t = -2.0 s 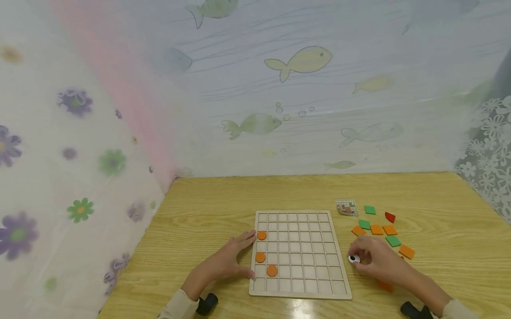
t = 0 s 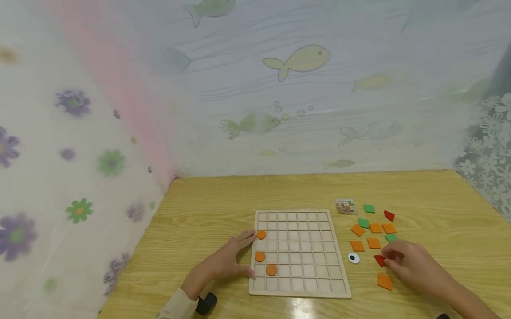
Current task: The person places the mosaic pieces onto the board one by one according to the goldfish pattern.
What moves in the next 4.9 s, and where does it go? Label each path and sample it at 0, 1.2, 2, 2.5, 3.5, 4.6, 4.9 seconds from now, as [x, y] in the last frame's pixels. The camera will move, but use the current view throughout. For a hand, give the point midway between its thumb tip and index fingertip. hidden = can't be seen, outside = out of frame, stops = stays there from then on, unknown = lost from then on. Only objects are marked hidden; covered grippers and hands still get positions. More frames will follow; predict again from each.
red quarter-circle piece: [380, 261] [367, 252] [342, 237] [317, 231] [288, 233] [282, 236] [283, 236]
right hand: [377, 260] [363, 253] [340, 240] [316, 234] [286, 234] [280, 238] [287, 237]

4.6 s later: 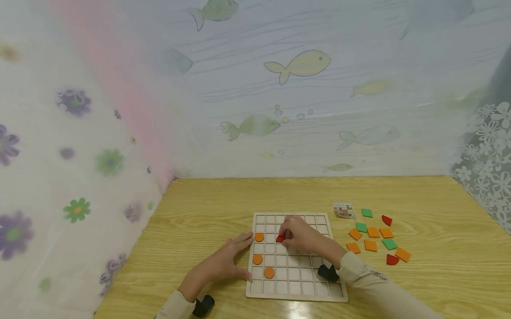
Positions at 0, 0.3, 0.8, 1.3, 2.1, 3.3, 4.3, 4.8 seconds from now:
orange square piece: [402, 255] [402, 255] [402, 255] [402, 255] [402, 255] [405, 254] [382, 245] [353, 241]
right hand: [278, 240] [285, 239] [309, 236] [343, 238] [382, 251] [402, 257] [379, 248] [351, 243]

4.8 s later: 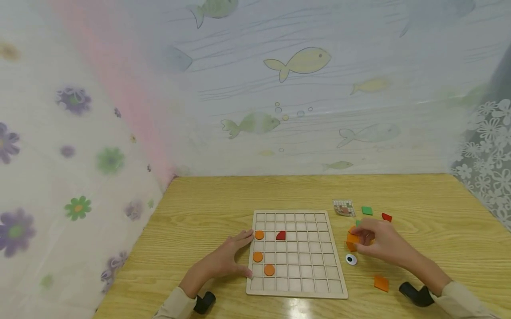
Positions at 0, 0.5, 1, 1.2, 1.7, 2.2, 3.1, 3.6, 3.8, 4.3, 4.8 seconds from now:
orange square piece: [353, 239] [335, 239] [318, 241] [310, 242] [294, 244] [281, 246] stops
right hand: [350, 241] [331, 241] [314, 243] [307, 244] [292, 246] [280, 247] [279, 249] [284, 246] [295, 243] [322, 242] [341, 254]

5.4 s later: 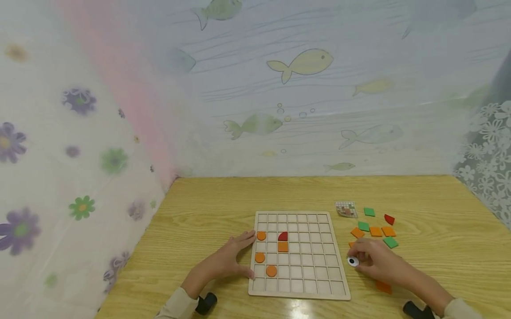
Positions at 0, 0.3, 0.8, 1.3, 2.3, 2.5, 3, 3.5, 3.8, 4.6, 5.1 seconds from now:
white round eye piece: [353, 261] [352, 261] [352, 261] [350, 259] [323, 253] [316, 253] [302, 255] [291, 257] [286, 257] stops
right hand: [347, 263] [346, 263] [345, 263] [344, 262] [318, 256] [311, 256] [298, 258] [287, 259] [283, 260] stops

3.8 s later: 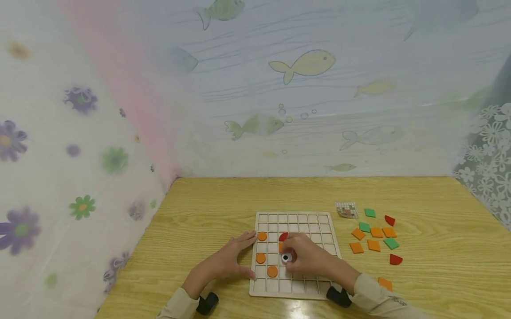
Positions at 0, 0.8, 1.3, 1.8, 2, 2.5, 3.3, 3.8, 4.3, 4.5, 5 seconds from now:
red quarter-circle piece: [395, 259] [395, 259] [395, 259] [395, 259] [395, 259] [395, 259] [396, 260] [391, 265] [383, 265] [380, 264] [376, 264]
right hand: [284, 261] [280, 260] [280, 262] [291, 265] [304, 260] [339, 251] [386, 260] [386, 265] [380, 267] [379, 267] [373, 266]

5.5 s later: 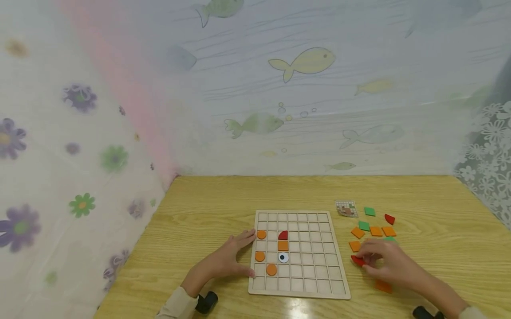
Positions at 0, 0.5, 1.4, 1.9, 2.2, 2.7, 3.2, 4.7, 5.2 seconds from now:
red quarter-circle piece: [358, 261] [337, 261] [301, 267] [291, 269] [285, 269] stops
right hand: [356, 263] [336, 263] [301, 269] [290, 271] [285, 272] [282, 275] [286, 274] [362, 276] [377, 287]

